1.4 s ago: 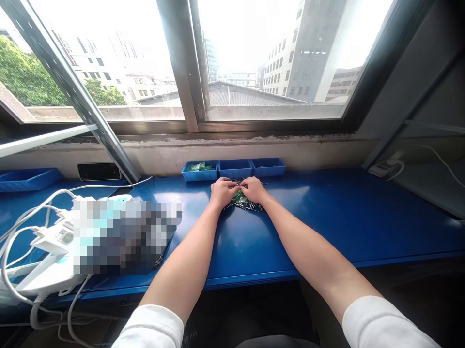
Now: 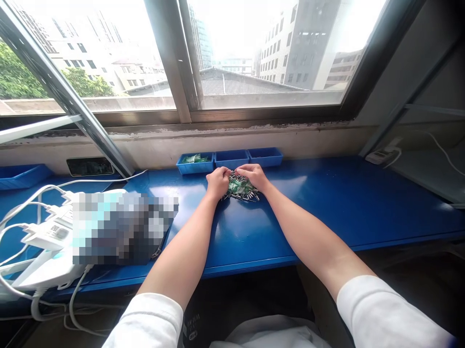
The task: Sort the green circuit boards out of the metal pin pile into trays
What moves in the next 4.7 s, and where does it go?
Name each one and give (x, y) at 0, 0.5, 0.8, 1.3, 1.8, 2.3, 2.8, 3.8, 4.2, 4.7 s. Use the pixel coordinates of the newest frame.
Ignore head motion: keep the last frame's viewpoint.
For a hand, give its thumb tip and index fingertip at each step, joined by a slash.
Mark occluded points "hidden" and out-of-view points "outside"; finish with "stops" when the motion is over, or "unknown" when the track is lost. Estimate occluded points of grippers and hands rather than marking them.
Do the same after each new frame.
small metal pin: (233, 171) (248, 153) (258, 153) hidden hidden hidden hidden hidden hidden hidden
right hand: (237, 170)/(235, 172) (248, 165)/(249, 157) (253, 167)/(257, 155) (251, 167)/(252, 159) (236, 181)/(231, 179) (236, 180)/(232, 177) (236, 171)/(234, 172) (247, 170)/(250, 156) (237, 180)/(236, 175) (236, 180)/(234, 178)

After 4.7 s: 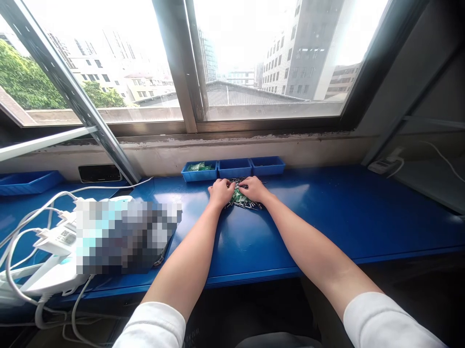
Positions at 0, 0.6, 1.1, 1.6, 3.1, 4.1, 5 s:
right hand: (239, 188)/(237, 186) (240, 188)/(238, 186) (239, 189)/(236, 187) (241, 178)/(241, 185) (253, 178)/(253, 166) (239, 186)/(238, 187) (237, 179)/(241, 181)

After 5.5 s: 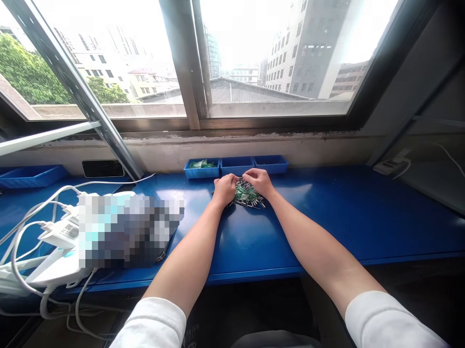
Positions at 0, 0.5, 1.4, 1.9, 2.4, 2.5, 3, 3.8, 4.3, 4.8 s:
small metal pin: (240, 176) (248, 163) hidden hidden hidden hidden hidden hidden hidden hidden
small metal pin: hidden hidden hidden hidden hidden hidden (241, 177) (254, 164) hidden hidden
left hand: (236, 177)/(238, 182) (231, 176)/(232, 176) (229, 182)/(225, 184) (233, 180)/(231, 181) (234, 179)/(233, 177) (237, 180)/(237, 176) (238, 180)/(241, 181) (228, 178)/(232, 176) (224, 183)/(228, 180) (229, 183)/(230, 184)
right hand: (242, 176)/(244, 177) (252, 172)/(250, 166) (254, 175)/(256, 163) (248, 188)/(247, 190) (245, 180)/(247, 185) (245, 177)/(248, 183) (242, 173)/(245, 182) (252, 167)/(251, 167) (253, 171)/(255, 165) (243, 185)/(241, 184)

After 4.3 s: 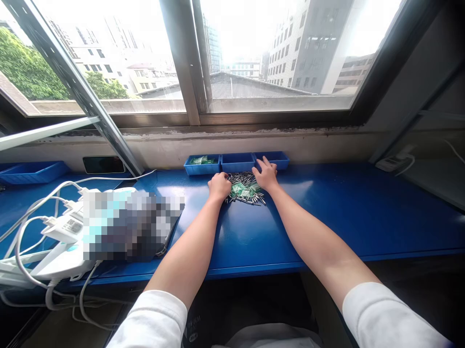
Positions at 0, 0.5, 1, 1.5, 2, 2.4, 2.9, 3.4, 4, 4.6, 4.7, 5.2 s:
small metal pin: hidden hidden hidden hidden hidden (243, 173) (237, 172) (240, 172) (240, 170) (262, 156) hidden hidden
left hand: (225, 179)/(229, 176) (229, 179)/(231, 180) (230, 180)/(231, 183) (232, 181)/(232, 185) (232, 178)/(234, 180) (243, 179)/(245, 179) (238, 170)/(238, 170) (241, 171)/(240, 169) (235, 170)/(236, 169) (228, 177)/(224, 177) (229, 177)/(225, 179) (236, 179)/(232, 177)
right hand: (253, 168)/(256, 161) (244, 182)/(241, 180) (243, 182)/(241, 181) (242, 181)/(241, 178) (244, 175)/(243, 180) (242, 171)/(245, 181) (238, 176)/(240, 181) (243, 173)/(244, 181) (247, 169)/(244, 168) (255, 173)/(261, 159) (253, 173)/(260, 160) (239, 181)/(241, 175)

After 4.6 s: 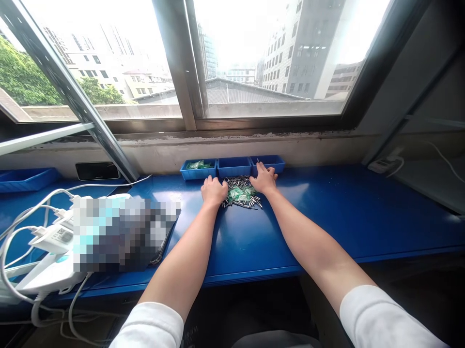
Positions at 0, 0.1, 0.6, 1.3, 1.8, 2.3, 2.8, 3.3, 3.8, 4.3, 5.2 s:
small metal pin: hidden hidden hidden hidden (237, 182) (238, 178) (237, 178) (239, 173) (252, 161) hidden hidden
left hand: (224, 182)/(220, 182) (225, 182)/(221, 183) (233, 184)/(229, 181) (234, 186)/(237, 186) (233, 187)/(238, 185) (237, 185)/(238, 182) (232, 180)/(236, 181) (231, 180)/(233, 176) (227, 182)/(226, 179) (228, 184)/(227, 184) (230, 185)/(228, 189)
right hand: (251, 177)/(257, 164) (250, 177)/(255, 164) (236, 185)/(237, 179) (237, 186)/(236, 180) (238, 186)/(234, 185) (238, 178)/(240, 175) (238, 175)/(240, 178) (243, 173)/(242, 174) (247, 176)/(251, 164) (247, 179)/(252, 165) (250, 178)/(258, 165)

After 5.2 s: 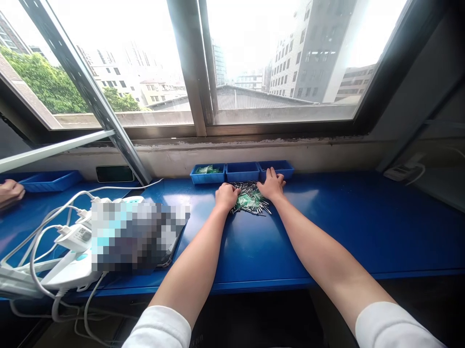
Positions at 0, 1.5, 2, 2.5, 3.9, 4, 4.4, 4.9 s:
small metal pin: hidden (245, 182) (243, 182) (263, 165) hidden hidden hidden hidden
left hand: (239, 189)/(237, 194) (239, 183)/(243, 184) (238, 183)/(240, 180) (230, 186)/(227, 182) (237, 188)/(238, 189) (238, 189)/(238, 189) (237, 189)/(238, 189) (235, 187)/(235, 187)
right hand: (259, 182)/(267, 170) (249, 183)/(247, 184) (249, 183)/(246, 182) (261, 180)/(264, 167) (244, 190)/(246, 188) (244, 190)/(245, 188) (246, 189)/(246, 187) (250, 184)/(249, 176)

